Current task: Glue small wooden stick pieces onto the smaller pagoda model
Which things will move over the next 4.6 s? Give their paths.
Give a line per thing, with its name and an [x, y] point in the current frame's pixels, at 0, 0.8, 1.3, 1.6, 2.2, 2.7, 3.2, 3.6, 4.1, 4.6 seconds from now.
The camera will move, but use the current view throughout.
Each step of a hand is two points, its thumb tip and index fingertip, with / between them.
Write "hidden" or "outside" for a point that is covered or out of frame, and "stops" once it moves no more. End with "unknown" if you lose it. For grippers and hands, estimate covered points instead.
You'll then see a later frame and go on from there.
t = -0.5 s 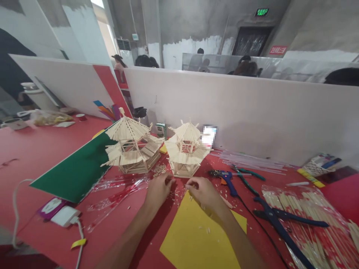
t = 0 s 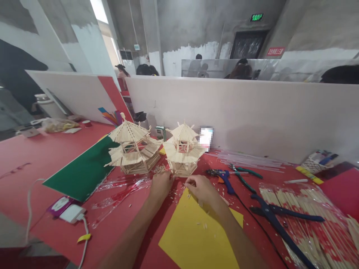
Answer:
left hand: [175, 176]/[172, 178] [177, 186]/[179, 187] [184, 185]/[183, 188] [179, 188]/[181, 190] [148, 185]/[149, 187] [156, 180]/[159, 181] [157, 177]/[157, 179] [158, 178]/[155, 181] [165, 187]/[166, 188] [193, 195]/[194, 193]
right hand: [187, 185]/[185, 187] [192, 182]/[190, 184] [192, 183]/[191, 186] [188, 188]/[181, 190] [197, 185]/[191, 184] [206, 181]/[203, 179] [210, 185]/[207, 185] [208, 202]/[205, 199] [205, 204]/[206, 202] [196, 189]/[195, 190]

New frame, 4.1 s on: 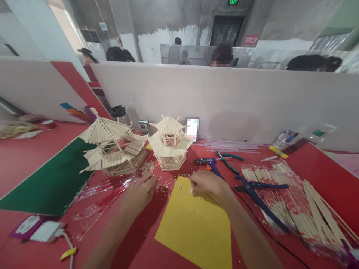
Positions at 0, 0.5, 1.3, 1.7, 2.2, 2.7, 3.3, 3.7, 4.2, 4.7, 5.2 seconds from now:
blue hot glue gun: [210, 162] [210, 162] [210, 162] [210, 162] [209, 161] [202, 168] [195, 174] stops
small wooden stick piece: hidden [183, 182] [176, 179] [171, 174] [164, 176] [171, 178] [168, 173] [169, 174] stops
left hand: [154, 184]/[157, 184] [183, 187]/[185, 185] [177, 183]/[174, 190] [171, 176]/[168, 184] [164, 177]/[163, 185] [170, 178]/[173, 180] [166, 175]/[170, 174] [167, 174]/[171, 177] stops
right hand: [196, 193]/[197, 190] [186, 180]/[186, 182] [178, 179]/[179, 180] [199, 164]/[205, 168] [212, 164]/[217, 170] [204, 177]/[203, 173] [193, 180]/[193, 177] [192, 180]/[192, 178] [191, 181]/[192, 175] stops

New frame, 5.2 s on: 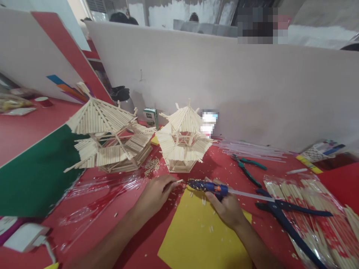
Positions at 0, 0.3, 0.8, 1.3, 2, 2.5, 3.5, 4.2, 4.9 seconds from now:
blue hot glue gun: [212, 188] [214, 186] [220, 187] [227, 190] [236, 175] [227, 165] [227, 169] stops
small wooden stick piece: [180, 181] [181, 182] [183, 187] [183, 191] [178, 180] [169, 174] [171, 171] stops
left hand: [176, 183]/[180, 185] [177, 184]/[180, 187] [179, 189]/[179, 194] [180, 193]/[181, 196] [175, 186]/[177, 185] [168, 179]/[166, 182] [171, 177]/[169, 178] [170, 174]/[167, 176] [171, 173]/[167, 175]
right hand: [206, 192]/[206, 182] [209, 189]/[208, 189] [215, 191]/[216, 197] [224, 194]/[223, 198] [235, 184]/[236, 189] [226, 176]/[226, 176] [188, 162]/[187, 162] [185, 163]/[186, 162] [186, 164]/[186, 163]

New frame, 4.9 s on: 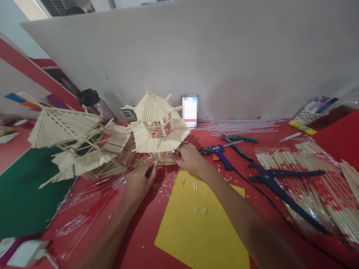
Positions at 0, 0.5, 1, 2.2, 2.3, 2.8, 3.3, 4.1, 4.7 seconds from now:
blue hot glue gun: [215, 150] [215, 150] [215, 150] [215, 150] [215, 150] [215, 150] [212, 153] [178, 168] [176, 172]
right hand: [170, 156]/[171, 154] [169, 155]/[171, 154] [169, 155]/[169, 152] [220, 156]/[235, 159] [220, 159]/[235, 163] [218, 156]/[225, 160] [211, 166]/[209, 158] [173, 172]/[178, 175] [174, 176]/[180, 175]

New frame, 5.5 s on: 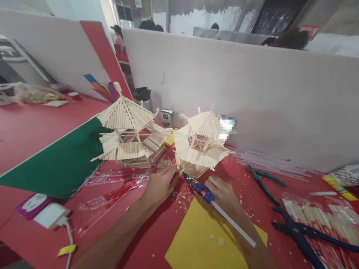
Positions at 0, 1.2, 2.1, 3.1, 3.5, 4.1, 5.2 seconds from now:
blue hot glue gun: [203, 191] [208, 185] [243, 176] [246, 181] stops
smaller wooden pagoda model: [200, 145] [200, 145] [200, 145] [200, 145] [199, 146] [196, 151] [198, 150]
left hand: [178, 175]/[178, 175] [179, 174]/[178, 174] [179, 175]/[178, 174] [174, 170]/[176, 165] [172, 169]/[180, 164] [167, 169]/[176, 164] [174, 176]/[177, 171]
right hand: [204, 190]/[208, 195] [203, 187]/[210, 193] [242, 190]/[247, 194] [233, 173]/[234, 169] [213, 161]/[211, 157] [216, 158]/[212, 162] [217, 155]/[212, 159]

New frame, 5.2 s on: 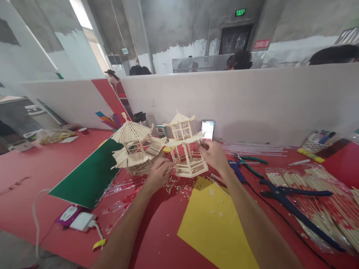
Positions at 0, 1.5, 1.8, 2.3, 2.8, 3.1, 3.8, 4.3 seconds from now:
left hand: [173, 169]/[175, 165] [171, 170]/[174, 168] [172, 170]/[174, 167] [172, 170]/[175, 169] [173, 172]/[175, 165] [178, 169]/[184, 164] [178, 168]/[182, 166] [173, 171]/[174, 171]

